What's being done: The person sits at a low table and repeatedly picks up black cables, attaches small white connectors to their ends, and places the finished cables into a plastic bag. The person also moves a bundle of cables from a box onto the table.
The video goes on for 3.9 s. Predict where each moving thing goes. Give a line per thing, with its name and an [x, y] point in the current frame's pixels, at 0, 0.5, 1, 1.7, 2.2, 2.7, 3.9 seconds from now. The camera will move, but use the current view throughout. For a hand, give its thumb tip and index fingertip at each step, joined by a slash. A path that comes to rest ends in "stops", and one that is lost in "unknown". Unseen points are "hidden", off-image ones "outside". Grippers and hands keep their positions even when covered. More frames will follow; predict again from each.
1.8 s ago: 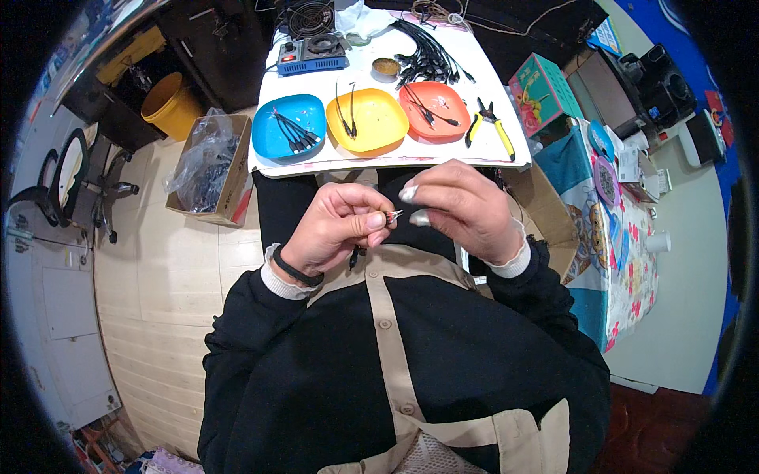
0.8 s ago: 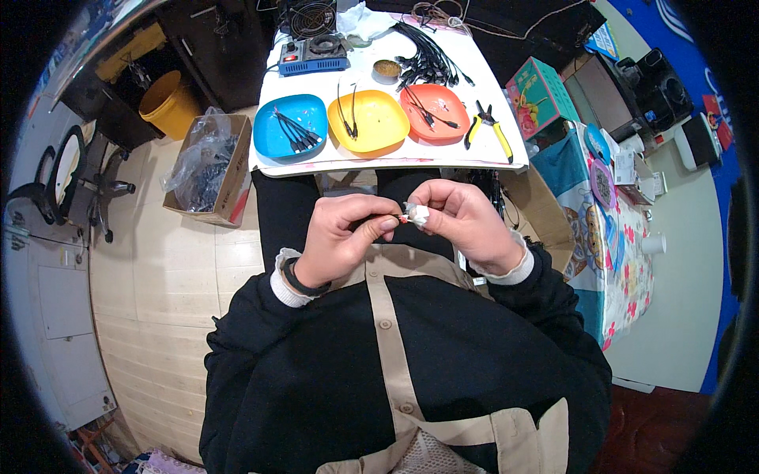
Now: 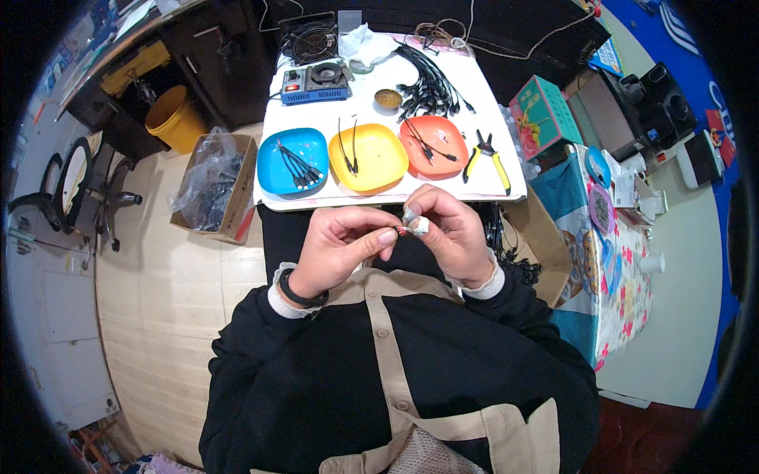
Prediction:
black multi-head cable bundle: [389, 230] [375, 187] [378, 153] [333, 165] [322, 181] [328, 156] [300, 183]
left hand: [392, 235]/[401, 227] [379, 193]/[387, 186] [368, 169]/[376, 147] [383, 96]/[381, 95] [385, 106]/[389, 102] [364, 94]/[366, 89] [316, 78]/[315, 77]
right hand: [413, 227]/[409, 219] [405, 195]/[402, 172] [400, 156]/[400, 146] [432, 168]/[433, 161] [423, 173]/[427, 164] [423, 174]/[425, 166] [415, 176]/[417, 167]

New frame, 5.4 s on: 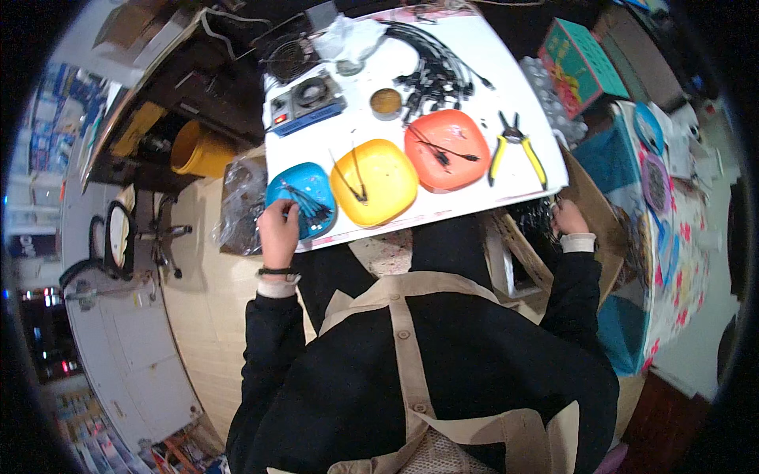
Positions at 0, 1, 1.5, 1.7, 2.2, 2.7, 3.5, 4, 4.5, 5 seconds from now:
short black cable with thick plug: hidden [298, 208] [296, 231] [309, 225] [339, 249] [349, 229] [361, 231] [660, 157] hidden hidden
short thin black cable: [358, 172] [358, 172] [366, 170] [366, 221] [366, 248] [354, 223] [362, 227] [382, 225] stops
left hand: [294, 206]/[291, 203] [291, 190]/[287, 196] [280, 189]/[288, 188] [301, 195]/[312, 188] [329, 214]/[335, 206] [350, 228]/[353, 225] [356, 228]/[361, 225] [378, 224]/[380, 227] [374, 212]/[381, 211] [301, 196]/[297, 193]
right hand: [553, 204]/[552, 211] [370, 162]/[382, 164] [358, 158]/[363, 154] [356, 201]/[363, 200] [351, 233]/[359, 229] [372, 219]/[374, 207] [362, 224]/[361, 213] [668, 159]/[665, 155] [595, 154]/[585, 148] [378, 238]/[379, 243]

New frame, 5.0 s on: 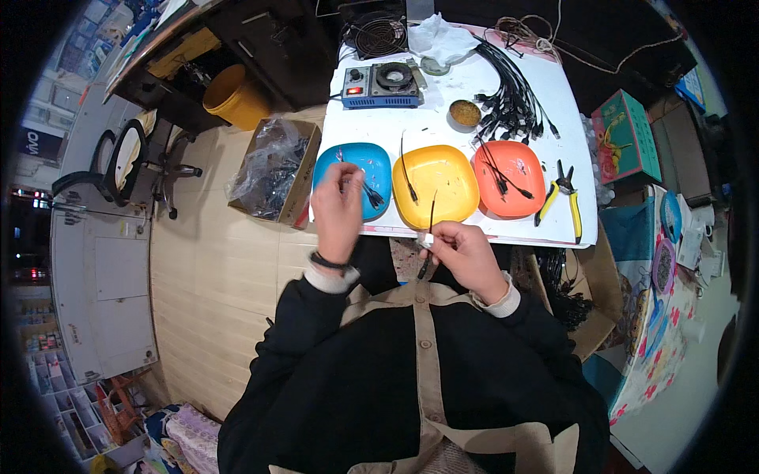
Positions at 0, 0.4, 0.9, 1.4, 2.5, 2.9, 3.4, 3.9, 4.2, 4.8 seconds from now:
short thin black cable: [431, 228] [428, 225] [418, 221] [431, 260] [435, 300] [441, 290] [435, 254] [423, 242] [428, 253] [437, 279]
short black cable with thick plug: [349, 191] [350, 194] [354, 225] [418, 264] [431, 299] [439, 289] [432, 255] [421, 243] [423, 256] hidden
short black cable: [495, 169] [495, 169] [495, 169] [495, 169] [495, 169] [495, 169] [499, 170] [503, 170] [464, 243] [439, 286]
left hand: [359, 175]/[354, 171] [347, 164]/[338, 172] [362, 173]/[365, 171] [417, 238]/[427, 240] [431, 293]/[440, 297] [436, 286]/[447, 285] [434, 258]/[442, 252] [422, 239]/[432, 235] [426, 219]/[441, 213] [434, 269]/[445, 267]
right hand: [427, 242]/[425, 247] [428, 235]/[426, 240] [418, 223]/[411, 230] [430, 275]/[429, 272] [450, 291]/[446, 279] [451, 280]/[446, 276] [492, 183]/[491, 176] [508, 153]/[512, 156] [470, 239]/[467, 236] [479, 266]/[479, 251]

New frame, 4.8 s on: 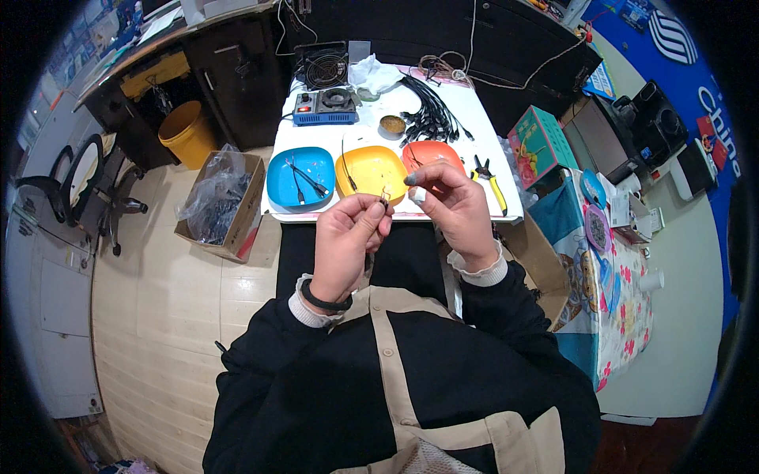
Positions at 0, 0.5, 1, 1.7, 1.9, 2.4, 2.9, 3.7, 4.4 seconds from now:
short thin black cable: [383, 207] [382, 211] [389, 216] [383, 221] [376, 215] [363, 204] [397, 159] [380, 226] [391, 213]
short black cable: [385, 206] [384, 211] [390, 215] [385, 213] [378, 207] [366, 196] [401, 162] hidden hidden
long black USB cable: [452, 115] [452, 115] [452, 115] [452, 115] [454, 115] [458, 116] [388, 205] [405, 199] [366, 266]
left hand: [379, 204]/[388, 204] [380, 209]/[387, 206] [386, 214]/[396, 217] [383, 224]/[391, 226] [374, 218]/[381, 221] [365, 203]/[376, 205] [403, 119]/[416, 124] [375, 224]/[389, 222] [388, 211]/[401, 211]
right hand: [416, 193]/[413, 182] [412, 221]/[413, 209] [408, 216]/[405, 206] [405, 193]/[390, 195] [448, 123]/[449, 126] [464, 123]/[466, 127] [389, 259]/[396, 249] [421, 177]/[414, 168] [415, 200]/[409, 192]

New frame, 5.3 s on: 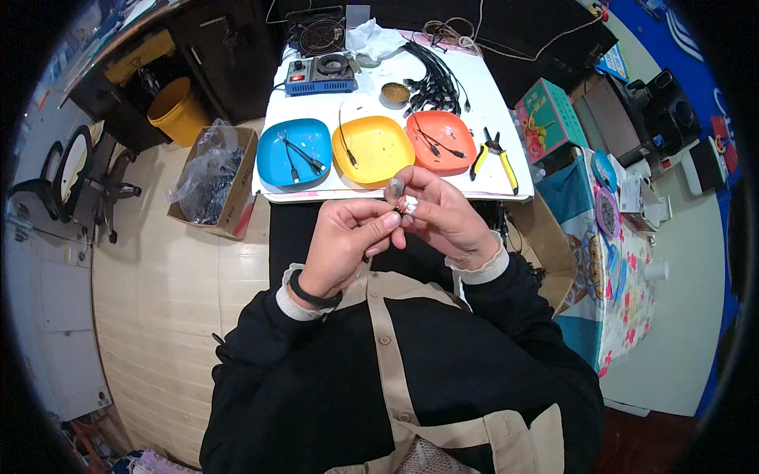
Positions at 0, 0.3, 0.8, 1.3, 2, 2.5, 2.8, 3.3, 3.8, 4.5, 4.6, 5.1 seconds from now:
short thin black cable: [396, 211] [391, 206] [389, 229] [404, 243] [404, 238] [406, 250] [400, 252] [397, 260] [397, 265] [401, 265] [403, 267] [398, 259]
left hand: [395, 218]/[408, 218] [389, 211]/[399, 212] [384, 232]/[392, 239] [401, 245]/[408, 252] [403, 246]/[404, 244] [403, 260]/[407, 253] [396, 257]/[401, 251] [394, 258]/[403, 259] [391, 264]/[404, 260] [398, 270]/[405, 264] [396, 270]/[403, 262] [394, 259]/[402, 254]
right hand: [409, 200]/[395, 190] [411, 183]/[407, 188] [456, 193]/[452, 184] [428, 241]/[426, 230] [431, 241]/[431, 225] [433, 253]/[432, 235] [420, 254]/[422, 239] [430, 255]/[425, 245] [425, 269]/[424, 252] [420, 270]/[421, 262] [418, 264]/[414, 268] [418, 258]/[417, 252]

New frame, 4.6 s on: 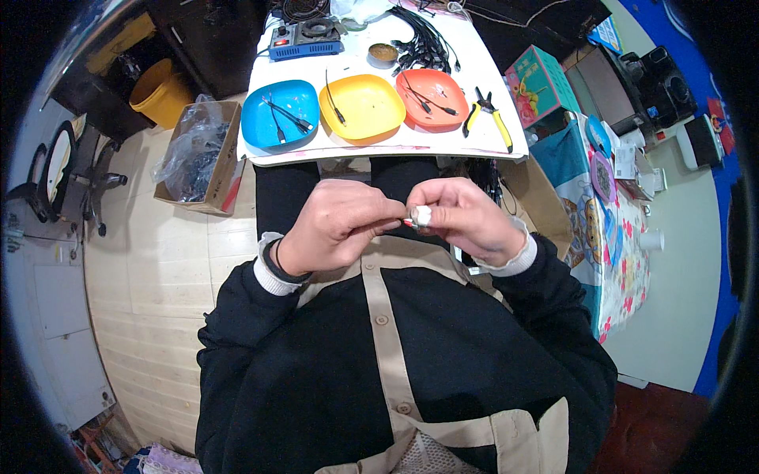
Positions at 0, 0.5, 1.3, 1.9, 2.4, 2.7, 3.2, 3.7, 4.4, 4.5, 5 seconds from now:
short thin black cable: [400, 219] [394, 211] [410, 179] [404, 118] [329, 94] [314, 120] [312, 122] [275, 91] [254, 109] [255, 109] [293, 49]
long black USB cable: hidden hidden hidden hidden hidden hidden hidden [293, 133] [260, 162] [260, 163] [267, 123]
left hand: [392, 223]/[399, 214] [389, 212]/[398, 205] [404, 178]/[416, 177] [399, 117]/[409, 119] [381, 45]/[380, 45] [369, 59]/[370, 60] [373, 58]/[372, 58] [317, 26]/[317, 22] [303, 35]/[301, 35] [303, 35]/[302, 36] [322, 24]/[320, 28]
right hand: [415, 215]/[411, 220] [415, 209]/[413, 203] [424, 185]/[427, 167] [426, 111]/[420, 110] [424, 105]/[419, 107] [423, 119]/[419, 116] [420, 122]/[414, 115] [414, 128]/[410, 124] [403, 128]/[401, 127] [403, 127]/[401, 127] [396, 115]/[387, 115]

